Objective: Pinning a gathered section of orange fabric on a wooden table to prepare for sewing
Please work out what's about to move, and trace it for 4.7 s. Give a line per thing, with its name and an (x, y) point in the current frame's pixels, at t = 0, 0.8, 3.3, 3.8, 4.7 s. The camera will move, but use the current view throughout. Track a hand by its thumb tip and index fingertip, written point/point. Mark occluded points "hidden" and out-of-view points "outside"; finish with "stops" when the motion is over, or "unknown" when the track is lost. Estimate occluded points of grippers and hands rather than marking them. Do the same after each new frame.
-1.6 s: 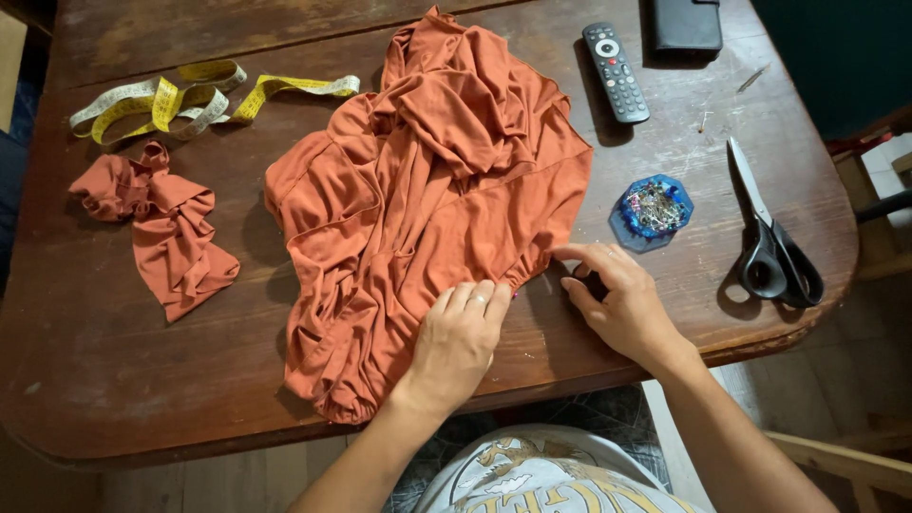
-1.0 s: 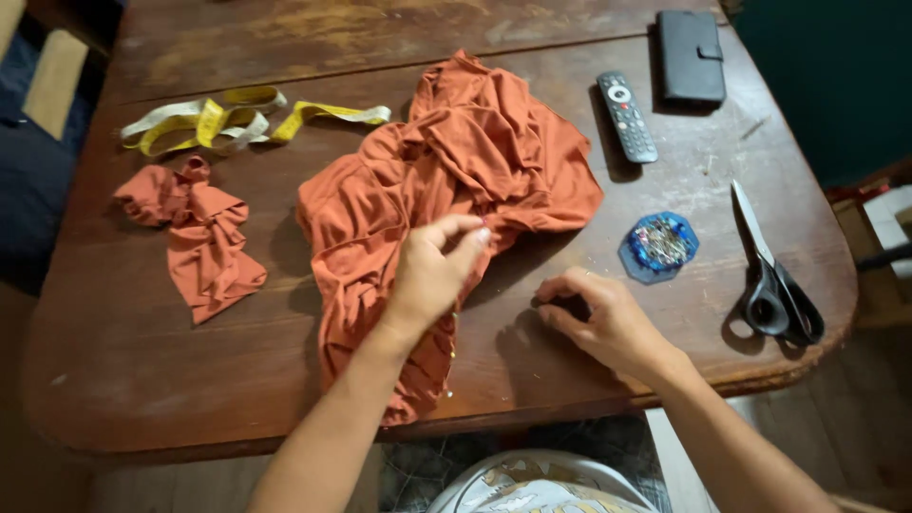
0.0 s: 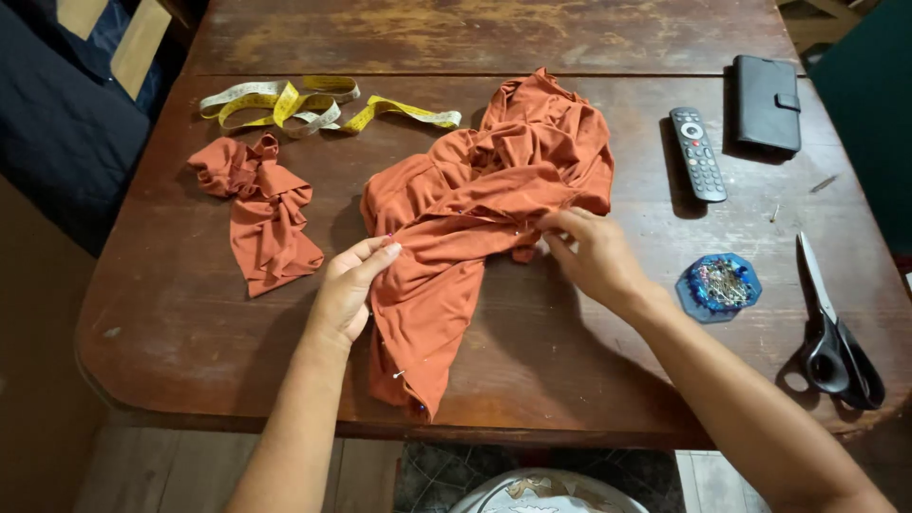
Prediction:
large orange fabric garment: (470, 214) (464, 214) (468, 37) (486, 239) (495, 230)
left hand: (396, 248)/(396, 240) (400, 261)/(388, 265) unknown
right hand: (543, 238)/(538, 227) (516, 197)/(515, 178) outside (639, 317)/(634, 308) (608, 285)/(594, 262)

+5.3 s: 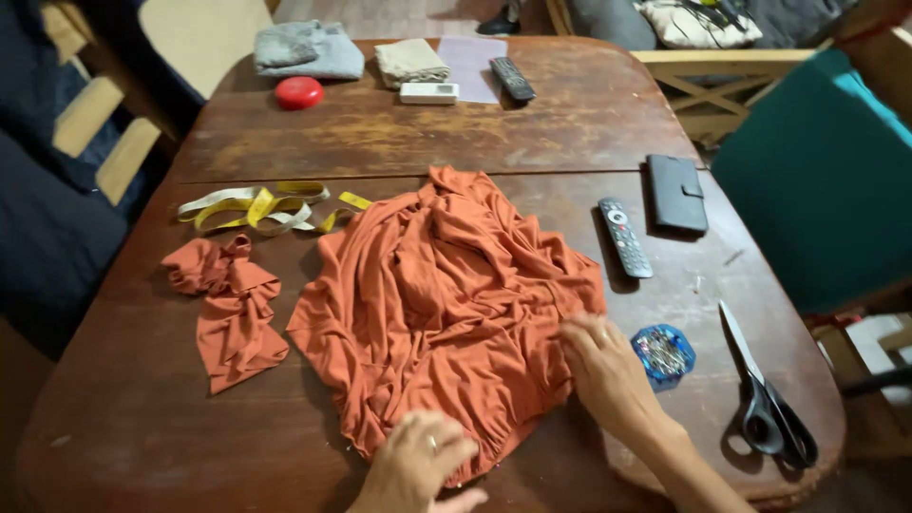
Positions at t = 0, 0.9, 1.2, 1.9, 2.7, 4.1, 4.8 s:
large orange fabric garment: (449, 313) (464, 310) (469, 299) (458, 294) (470, 297) stops
left hand: (486, 483)/(468, 443) (492, 495)/(488, 489) (546, 463)/(505, 452) (551, 423)/(535, 367) (518, 392)/(543, 379) (522, 434)/(514, 429) (522, 422)/(519, 426)
right hand: (562, 347)/(558, 332) (569, 394)/(563, 385) (563, 371)/(560, 358) (573, 323)/(574, 310) (559, 389)/(555, 370) (548, 405)/(550, 389) (545, 415)/(552, 389)

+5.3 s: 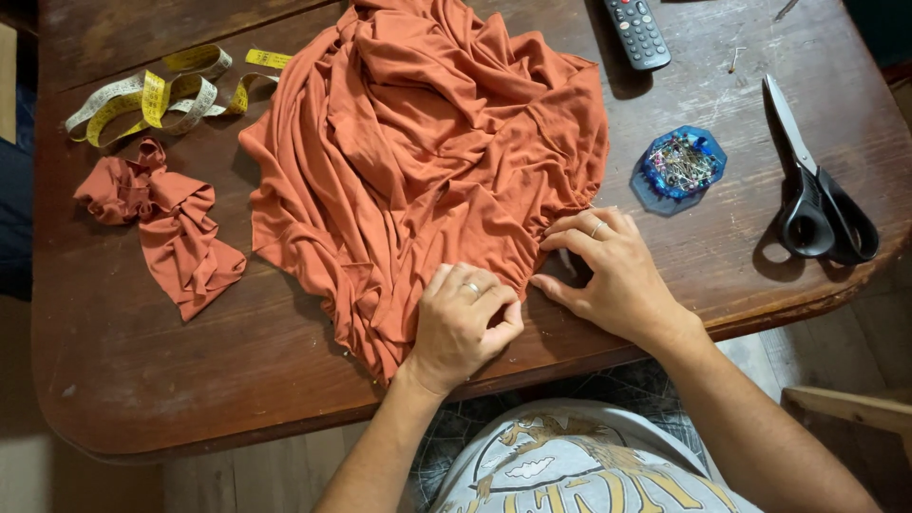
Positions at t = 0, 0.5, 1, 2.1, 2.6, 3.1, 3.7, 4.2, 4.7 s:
left hand: (513, 296)/(512, 302) (521, 298)/(519, 304) (494, 288)/(505, 283) (515, 307)/(530, 295) (516, 309)/(529, 294) (515, 308)/(531, 294) (512, 306)/(525, 297) (519, 310)/(528, 300) (520, 313)/(527, 298)
right hand: (538, 281)/(542, 252) (536, 273)/(544, 252) (533, 276)/(545, 251) (534, 278)/(543, 250) (562, 249)/(546, 247) (541, 270)/(546, 250) (536, 278)/(545, 250) (533, 279)/(545, 252) (666, 182)/(662, 174)

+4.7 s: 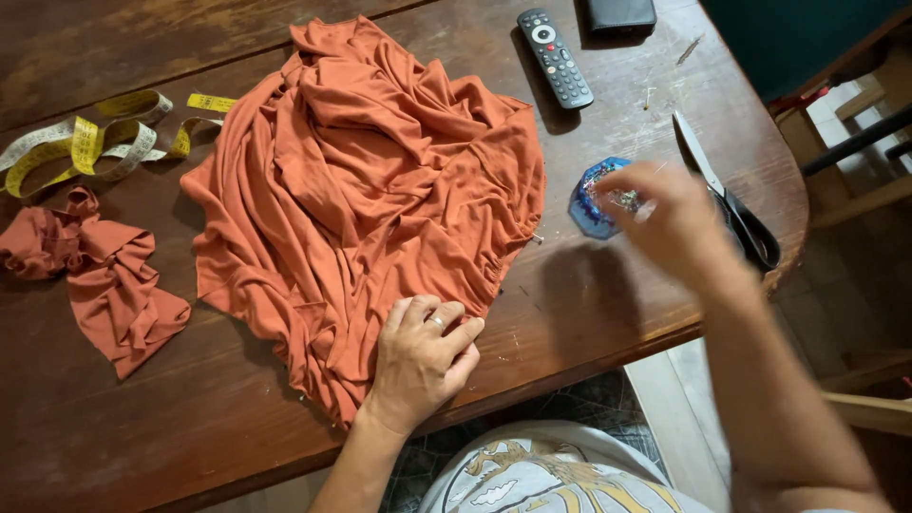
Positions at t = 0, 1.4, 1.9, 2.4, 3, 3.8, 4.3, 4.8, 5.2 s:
right hand: (596, 206)/(591, 199) (493, 314)/(492, 310) (488, 313)/(486, 309) (488, 316)/(486, 311) (493, 329)/(493, 321) (490, 333)/(499, 322) (489, 332)/(507, 320) (495, 337)/(510, 329) (488, 331)/(496, 327)

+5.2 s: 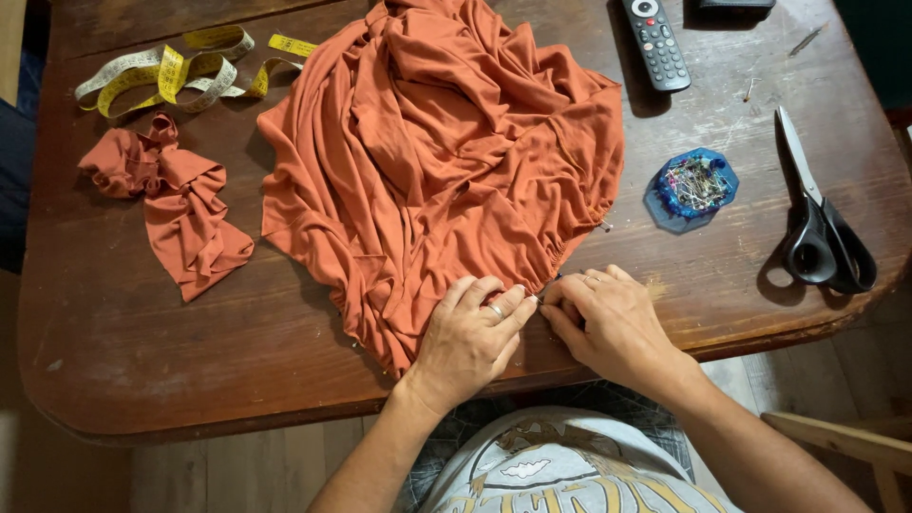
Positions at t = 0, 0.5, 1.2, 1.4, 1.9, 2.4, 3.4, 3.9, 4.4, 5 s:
right hand: (545, 312)/(554, 310) (546, 311)/(552, 301) (544, 304)/(557, 301) (545, 306)/(556, 301) (543, 304)/(551, 302) (544, 303)/(550, 304) (538, 307)/(526, 296) stops

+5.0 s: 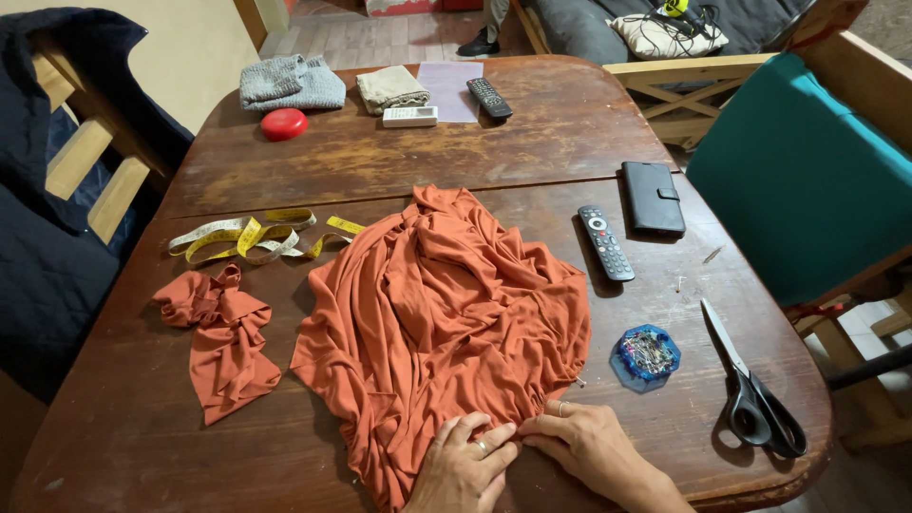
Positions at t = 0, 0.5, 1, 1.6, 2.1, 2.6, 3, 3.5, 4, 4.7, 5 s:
large orange fabric garment: (442, 328) (443, 324) (450, 323) (454, 327) (458, 320) stops
left hand: (505, 471)/(520, 444) (506, 468)/(518, 444) (498, 446)/(506, 415) (526, 461)/(529, 436) (529, 437)/(530, 427) (494, 482)/(509, 458) (567, 419)/(548, 413) (542, 404)/(551, 406) (552, 414)/(546, 413) (556, 416)/(555, 415) (554, 415)/(556, 414)
right hand: (527, 436)/(521, 431) (532, 438)/(525, 430) (564, 447)/(564, 436) (590, 424)/(591, 407) (596, 382)/(572, 367) (591, 398)/(569, 396) (596, 402)/(574, 391) (592, 402)/(574, 395) (584, 400)/(579, 396) (586, 401)/(576, 398) (580, 407)/(574, 402)

